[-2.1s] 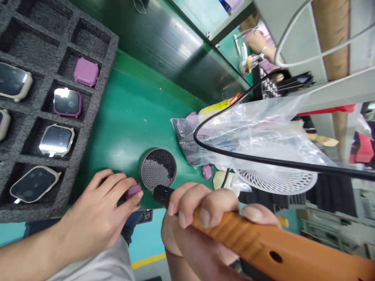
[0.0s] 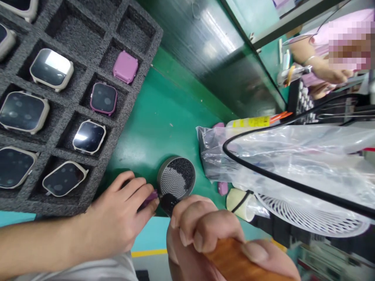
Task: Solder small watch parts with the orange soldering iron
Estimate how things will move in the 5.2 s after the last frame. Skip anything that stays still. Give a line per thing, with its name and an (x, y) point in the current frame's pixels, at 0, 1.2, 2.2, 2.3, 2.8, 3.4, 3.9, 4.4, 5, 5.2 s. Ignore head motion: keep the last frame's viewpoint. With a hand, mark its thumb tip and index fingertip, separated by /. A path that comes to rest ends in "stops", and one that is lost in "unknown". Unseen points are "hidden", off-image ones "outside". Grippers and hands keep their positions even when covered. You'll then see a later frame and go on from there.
orange corded soldering tool: (237, 264) (345, 272) outside outside outside outside outside (340, 273) outside outside
left hand: (145, 213)/(156, 202) (148, 207)/(157, 195) (141, 209)/(159, 201) (141, 208)/(159, 201) (142, 207)/(159, 200) (140, 205)/(159, 201) (129, 205)/(158, 202) (140, 204)/(157, 199) (142, 206)/(158, 200) (142, 207)/(157, 200)
right hand: (251, 243)/(198, 249) outside/(301, 225) unknown

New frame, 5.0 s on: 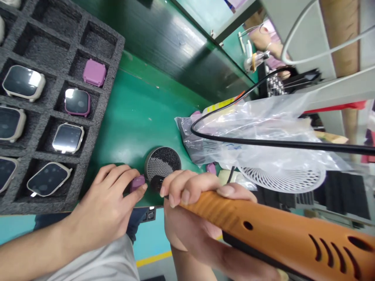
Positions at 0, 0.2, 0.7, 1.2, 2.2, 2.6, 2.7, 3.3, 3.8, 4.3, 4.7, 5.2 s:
orange corded soldering tool: (267, 231) (259, 225) (246, 231) (293, 254) (356, 273) (300, 218) (292, 212) (277, 205) (338, 255) (299, 260) (278, 254) (258, 265)
purple smartwatch case: (137, 183) (137, 183) (136, 184) (138, 197) hidden hidden hidden (41, 49) stops
purple smartwatch case: (94, 73) (94, 73) (94, 73) (94, 73) (94, 73) (100, 64) (97, 60) (136, 183) (141, 191) stops
left hand: (132, 196)/(146, 188) (132, 197)/(145, 188) (132, 196)/(146, 189) (130, 200)/(147, 189) (85, 69)/(78, 56) (134, 63)/(104, 50) (137, 63)/(103, 48) (139, 190)/(138, 180) (141, 201)/(150, 195) stops
right hand: (288, 269)/(231, 193) (277, 258)/(224, 190) (263, 264)/(215, 192) outside/(239, 207) outside/(299, 221) (305, 237)/(274, 192) (293, 231)/(266, 189) (286, 227)/(251, 183) outside/(287, 211) outside/(246, 214) outside/(234, 209) outside/(220, 214)

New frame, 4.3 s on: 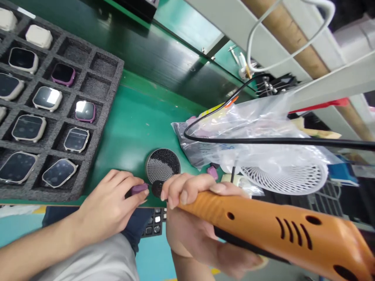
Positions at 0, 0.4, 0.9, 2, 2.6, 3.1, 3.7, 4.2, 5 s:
orange corded soldering tool: (255, 222) (236, 216) (218, 222) (256, 187) (263, 219) (239, 208) (237, 206) (229, 209) (271, 213)
left hand: (137, 197)/(147, 194) (137, 196)/(147, 193) (139, 197)/(145, 194) (140, 200)/(145, 190) (140, 199)/(149, 192) (140, 198)/(148, 191) (139, 198)/(147, 191) (140, 198)/(147, 191) (129, 199)/(148, 189)
right hand: (265, 264)/(218, 191) (241, 248)/(207, 187) (228, 246)/(193, 188) (258, 201)/(228, 169) (297, 270)/(229, 191) (251, 233)/(207, 182) (257, 234)/(208, 180) (240, 227)/(203, 183) (282, 246)/(231, 183)

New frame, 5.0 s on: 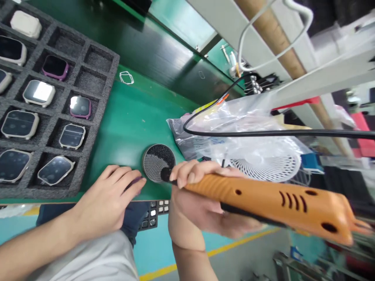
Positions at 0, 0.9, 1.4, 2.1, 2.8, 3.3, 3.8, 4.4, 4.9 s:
orange corded soldering tool: (255, 195) (241, 180) (236, 185) (227, 194) (206, 196) (262, 195) (242, 180) (275, 200) (239, 202)
left hand: (127, 194)/(145, 183) (138, 190)/(144, 181) (132, 190)/(147, 183) (133, 190)/(146, 182) (130, 188)/(144, 183) (120, 193)/(145, 181) (137, 190)/(142, 181) stops
right hand: (263, 221)/(222, 172) (248, 194)/(218, 163) unknown

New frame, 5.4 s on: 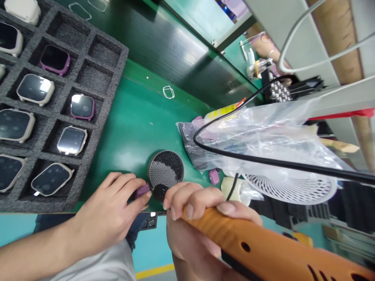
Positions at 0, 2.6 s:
orange corded soldering tool: (258, 247) (143, 177)
purple smartwatch case: (142, 190) (73, 71)
left hand: (141, 202)/(150, 195) (82, 63)/(74, 57)

